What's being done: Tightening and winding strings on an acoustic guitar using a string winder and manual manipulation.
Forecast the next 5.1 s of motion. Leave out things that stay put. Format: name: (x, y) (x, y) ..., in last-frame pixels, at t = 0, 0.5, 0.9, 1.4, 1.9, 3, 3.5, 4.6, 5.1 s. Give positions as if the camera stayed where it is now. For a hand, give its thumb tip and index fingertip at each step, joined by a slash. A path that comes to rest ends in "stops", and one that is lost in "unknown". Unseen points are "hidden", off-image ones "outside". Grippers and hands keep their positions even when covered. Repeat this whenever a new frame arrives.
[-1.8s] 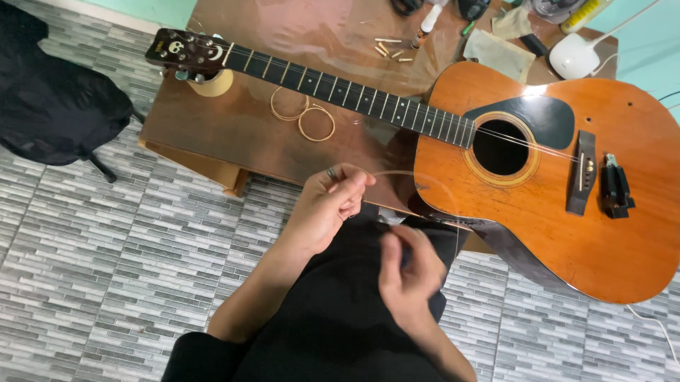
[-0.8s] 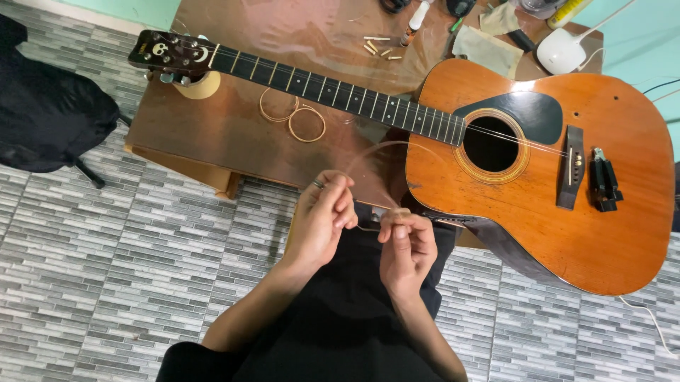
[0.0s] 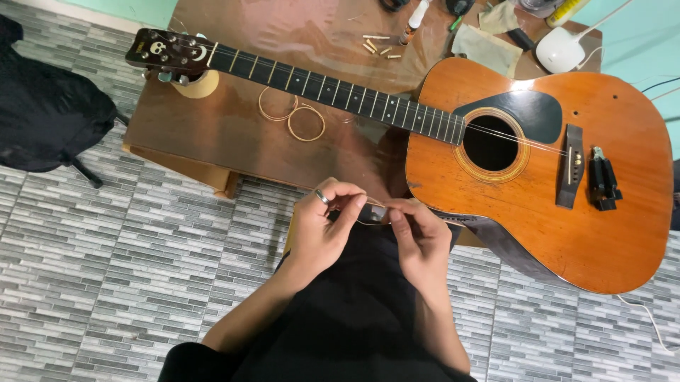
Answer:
thin bronze guitar string: (372, 210) (373, 218) (372, 218) (372, 218) (369, 223) (372, 208) (374, 208) (337, 191) (366, 217)
left hand: (363, 196)/(365, 193) (376, 219)/(378, 205) (379, 212)/(381, 200) (377, 207)/(382, 201) (377, 214)/(379, 209) (356, 203)/(369, 183) (363, 198)/(370, 192) (308, 161)/(297, 191) (363, 198)/(367, 228)
right hand: (394, 208)/(383, 203) (398, 212)/(387, 214) (388, 210)/(385, 211) (383, 210)/(378, 218) (385, 212)/(377, 223) (387, 206)/(385, 202) (388, 204)/(386, 198) (383, 223)/(378, 217) (365, 219)/(369, 211)

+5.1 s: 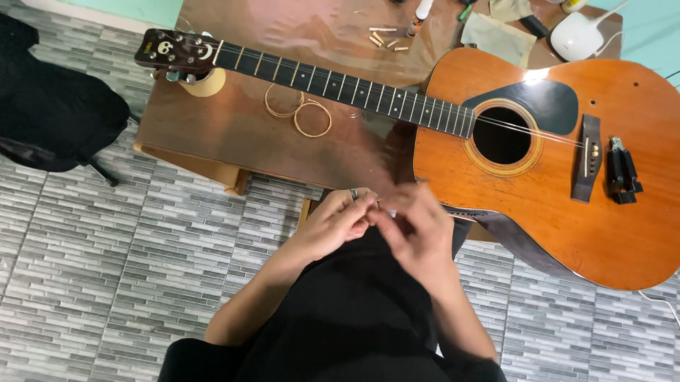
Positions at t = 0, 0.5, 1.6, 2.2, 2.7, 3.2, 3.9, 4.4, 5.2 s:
thin bronze guitar string: (372, 212) (374, 226) (369, 215) (377, 211) (372, 206) (331, 162) (365, 214) (374, 199) (363, 181)
left hand: (370, 193)/(373, 223) (368, 196)/(363, 214) (369, 194)/(371, 214) (371, 191)/(377, 208) (357, 182)/(360, 199) (309, 145)/(321, 160) (367, 186)/(367, 214) (361, 177)/(360, 193) (337, 173)/(334, 190)
right hand: (371, 214)/(375, 206) (378, 192)/(377, 196) (377, 204)/(378, 200) (394, 197)/(384, 202) (388, 196)/(385, 190) (391, 215)/(382, 209) (367, 206)/(372, 190) (391, 184)/(376, 190) (385, 193)/(373, 186)

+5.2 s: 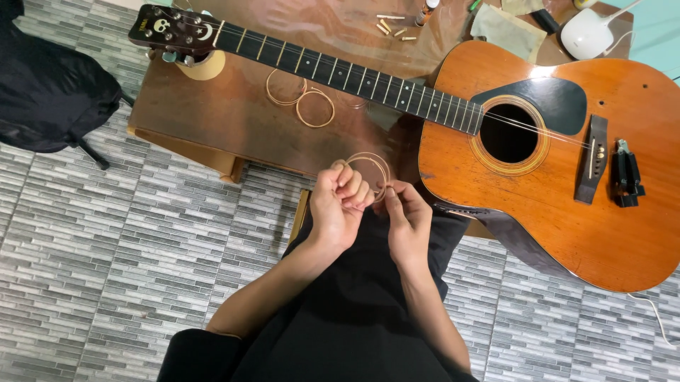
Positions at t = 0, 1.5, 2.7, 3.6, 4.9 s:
thin bronze guitar string: (368, 176) (375, 207) (365, 203) (375, 193) (370, 206)
left hand: (342, 166)/(338, 184) (390, 188)/(369, 202) (362, 177)/(366, 196) (362, 175)/(369, 191) (362, 182)/(371, 202)
right hand: (390, 189)/(378, 181) (384, 196)/(386, 208) (395, 183)/(388, 176) (371, 216)/(391, 177) (395, 195)/(394, 192)

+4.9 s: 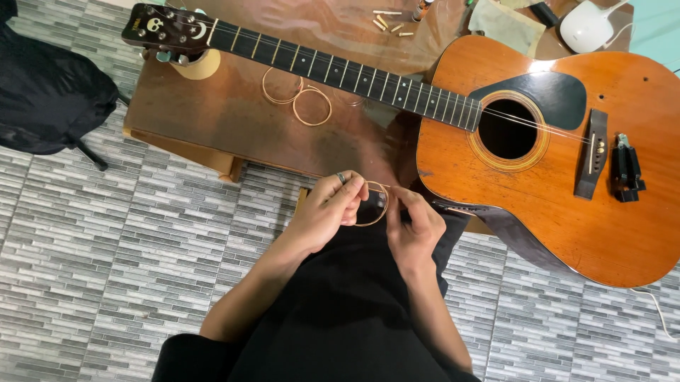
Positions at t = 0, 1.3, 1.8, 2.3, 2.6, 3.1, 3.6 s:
thin bronze guitar string: (368, 203) (370, 202) (378, 194) (350, 201) stops
left hand: (359, 179)/(368, 199) (360, 181)/(368, 200) (357, 176)/(372, 192) (346, 191)/(351, 183) (343, 186)/(346, 183) (351, 189)/(355, 189) (344, 185)/(349, 188)
right hand: (393, 191)/(392, 188) (382, 219)/(387, 203) (381, 203)/(381, 196) (365, 199)/(361, 195) (368, 194)/(376, 183) (370, 191)/(364, 180) (368, 217)/(368, 187)

